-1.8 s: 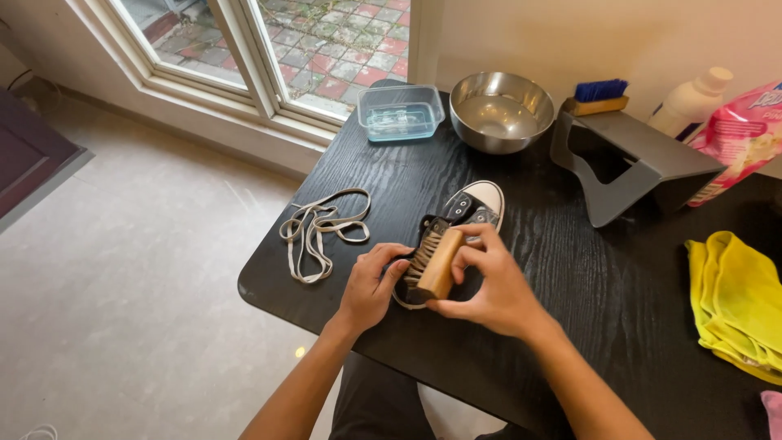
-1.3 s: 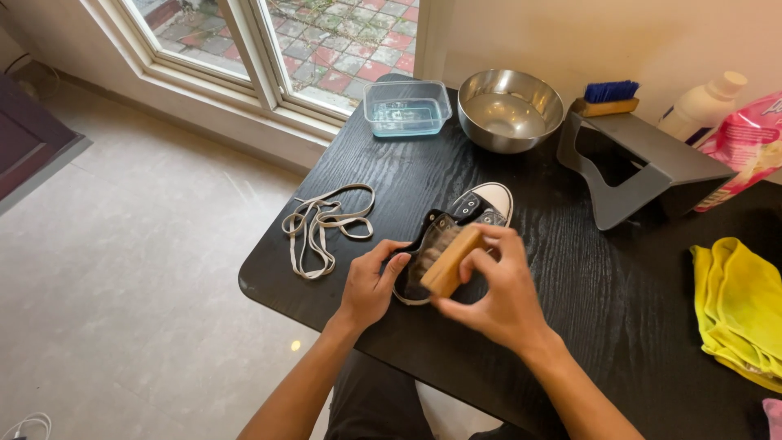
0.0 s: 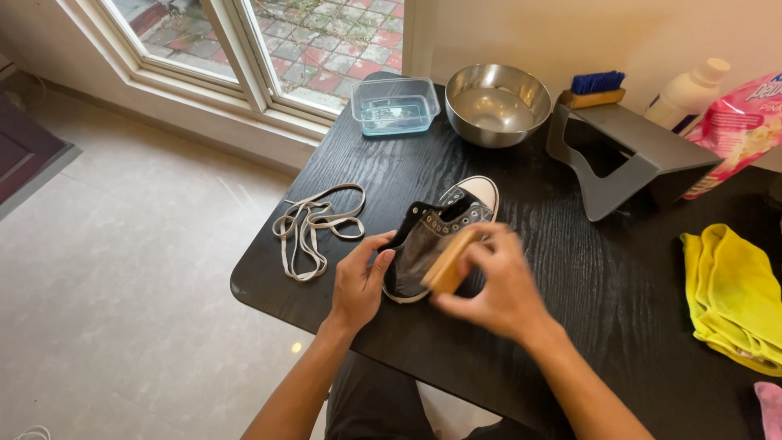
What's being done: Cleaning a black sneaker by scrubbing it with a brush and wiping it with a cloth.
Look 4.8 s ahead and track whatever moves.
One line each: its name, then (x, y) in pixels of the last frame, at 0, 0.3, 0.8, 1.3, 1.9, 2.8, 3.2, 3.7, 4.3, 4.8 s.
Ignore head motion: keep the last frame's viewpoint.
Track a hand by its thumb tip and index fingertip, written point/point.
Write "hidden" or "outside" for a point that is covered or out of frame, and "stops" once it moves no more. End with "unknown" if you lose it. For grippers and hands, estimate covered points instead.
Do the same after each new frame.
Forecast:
wooden brush with brown bristles: (448, 259) (476, 243) (475, 236) (467, 242) (505, 216) (511, 218) (452, 234) (449, 237) (475, 225) (468, 229)
left hand: (387, 247)/(393, 244) (389, 252)/(398, 249) (406, 265)/(388, 242) (400, 256)/(395, 249) (382, 256)/(392, 250) (382, 259)/(398, 257) (385, 257)/(401, 256) (388, 261)/(405, 259) (390, 262)/(407, 261) (392, 262)/(410, 263)
right hand: (441, 300)/(468, 276) (464, 277)/(497, 258) (462, 269)/(492, 245) (459, 284)/(478, 250) (480, 248)/(513, 222) (488, 244)/(528, 222) (434, 269)/(480, 236) (438, 270)/(483, 238) (460, 252)/(510, 230) (451, 263)/(499, 239)

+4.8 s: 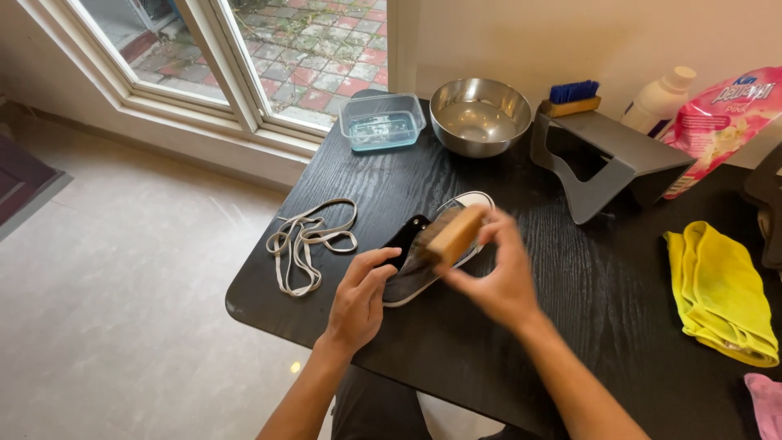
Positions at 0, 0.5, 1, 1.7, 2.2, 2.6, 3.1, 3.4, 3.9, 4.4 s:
black high-top sneaker: (428, 252) (428, 251) (427, 251) (425, 250) (432, 249) (421, 265) (419, 264) (416, 265) (426, 260) (423, 259)
wooden brush with brown bristles: (453, 236) (502, 220) (497, 229) (423, 284) (439, 266) (453, 240) (441, 237) (446, 238) (422, 274) (429, 284)
left hand: (381, 272)/(399, 272) (378, 270)/(395, 270) (375, 270)/(391, 266) (379, 270)/(386, 261) (400, 294)/(397, 287) (379, 288)/(375, 292) (375, 288)/(372, 292) (376, 290)/(370, 293) (376, 288)/(370, 290) (383, 280)/(381, 291)
right hand: (439, 270)/(484, 244) (486, 254)/(518, 232) (482, 264)/(515, 239) (418, 331)/(447, 293) (441, 309)/(472, 278) (439, 276)/(480, 258) (431, 276)/(471, 254) (437, 278)/(476, 257) (422, 324)/(457, 288) (430, 330)/(462, 296)

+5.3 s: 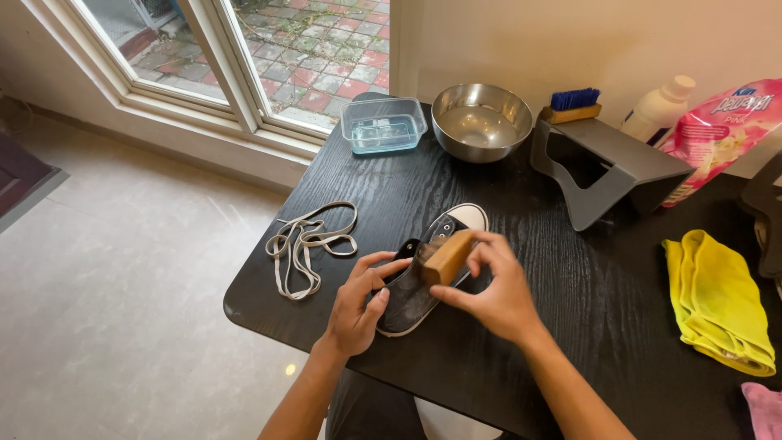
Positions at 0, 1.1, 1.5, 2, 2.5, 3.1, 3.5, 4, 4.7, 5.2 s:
wooden brush with brown bristles: (446, 257) (425, 295) (429, 291) (454, 270) (468, 266) (477, 258) (472, 259) (479, 257) (458, 252) (470, 233)
left hand: (384, 287)/(382, 305) (383, 281)/(380, 301) (382, 282)/(377, 296) (383, 280)/(382, 297) (382, 282)/(403, 266) (396, 333)/(366, 264) (398, 330)/(370, 272) (403, 331)/(375, 277) (404, 326)/(380, 280) (412, 322)/(379, 268)
right hand: (435, 293)/(481, 279) (426, 347)/(457, 311) (433, 335)/(457, 311) (446, 310)/(480, 286) (460, 299)/(489, 286) (462, 288)/(501, 269) (458, 291)/(487, 263) (463, 285)/(494, 257) (444, 289)/(475, 253) (449, 264)/(483, 240)

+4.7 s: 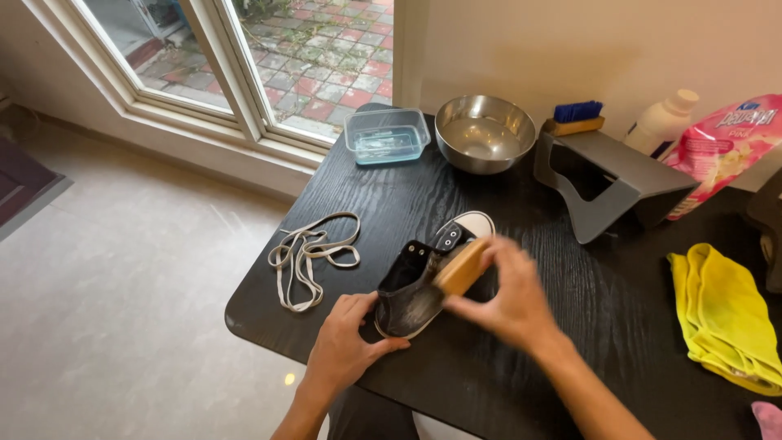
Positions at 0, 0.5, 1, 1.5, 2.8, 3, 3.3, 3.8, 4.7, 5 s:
wooden brush with brown bristles: (461, 266) (473, 247) (483, 247) (466, 260) (424, 308) (471, 275) (430, 317) (458, 273) (444, 269) (450, 275)
left hand: (406, 342)/(382, 295) (415, 339)/(381, 284) (420, 284)/(421, 279) (415, 287)/(422, 287) (413, 343)/(384, 297) (413, 343)/(387, 295) (410, 343)/(387, 302) (411, 346)/(386, 304) (420, 349)/(400, 301) (419, 349)/(399, 299)
right hand: (447, 304)/(479, 268) (452, 278)/(486, 254) (463, 280)/(495, 253) (450, 289)/(490, 265) (421, 349)/(453, 317) (461, 309)/(491, 288) (434, 360)/(460, 321) (453, 309)/(489, 300) (447, 306)/(463, 284) (453, 311)/(470, 294)

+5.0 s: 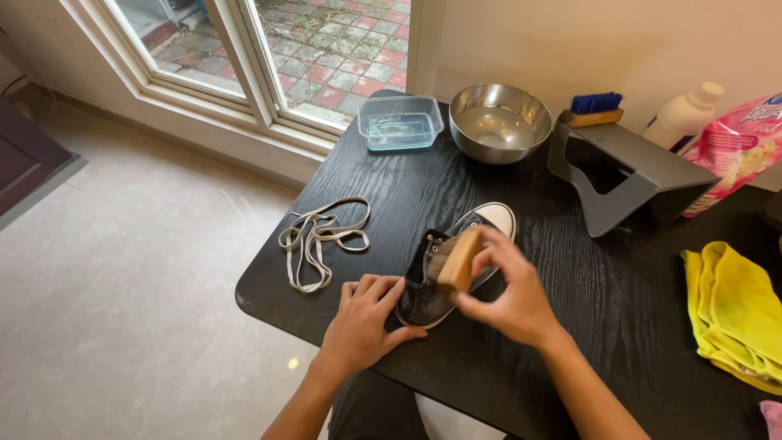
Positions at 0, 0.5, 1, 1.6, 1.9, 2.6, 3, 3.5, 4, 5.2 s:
wooden brush with brown bristles: (458, 260) (452, 277) (476, 270) (441, 288) (453, 280) (468, 279) (465, 278) (484, 256) (451, 278) (481, 260)
left hand: (425, 333)/(405, 284) (425, 334)/(405, 289) (419, 286)/(413, 272) (413, 275)/(411, 285) (410, 272)/(408, 285) (403, 272)/(400, 280) (404, 275)/(401, 282) (399, 278)/(399, 282) (412, 282)/(426, 273) (441, 260)/(444, 260)
right hand: (460, 296)/(477, 280) (449, 316)/(476, 300) (466, 315)/(505, 298) (432, 326)/(470, 322) (436, 317)/(482, 311) (451, 311)/(495, 306) (445, 309)/(490, 306) (468, 290)/(511, 286) (444, 325)/(490, 302) (476, 284)/(516, 280)

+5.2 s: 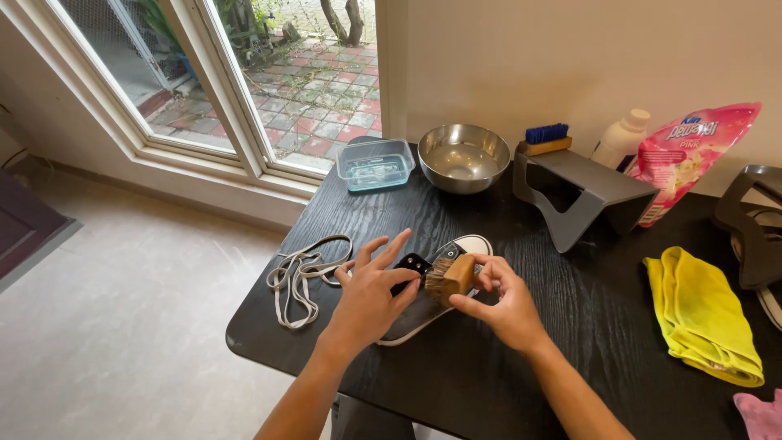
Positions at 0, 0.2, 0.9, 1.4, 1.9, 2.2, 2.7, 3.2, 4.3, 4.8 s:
black high-top sneaker: (431, 291) (429, 290) (432, 289) (429, 289) (427, 291) (426, 292) (424, 292) (418, 292) stops
wooden brush with brown bristles: (453, 279) (475, 265) (455, 277) (447, 281) (449, 275) (441, 287) (445, 278) (483, 261) (462, 276) (434, 298)
left hand: (414, 281)/(418, 281) (418, 282)/(420, 284) (419, 287)/(420, 290) (415, 288)/(416, 288) (411, 286)/(414, 287) (411, 288)/(414, 289) (409, 290)/(411, 289) (422, 313)/(407, 274) (384, 357)/(367, 308) (386, 360)/(369, 308)
right hand: (450, 301)/(487, 295) (462, 291)/(502, 286) (448, 307)/(488, 299) (446, 300)/(484, 298) (447, 296)/(484, 293) (438, 311)/(475, 302) (439, 293)/(474, 294) (468, 288)/(508, 283) (451, 304)/(484, 297) (423, 336)/(465, 316)

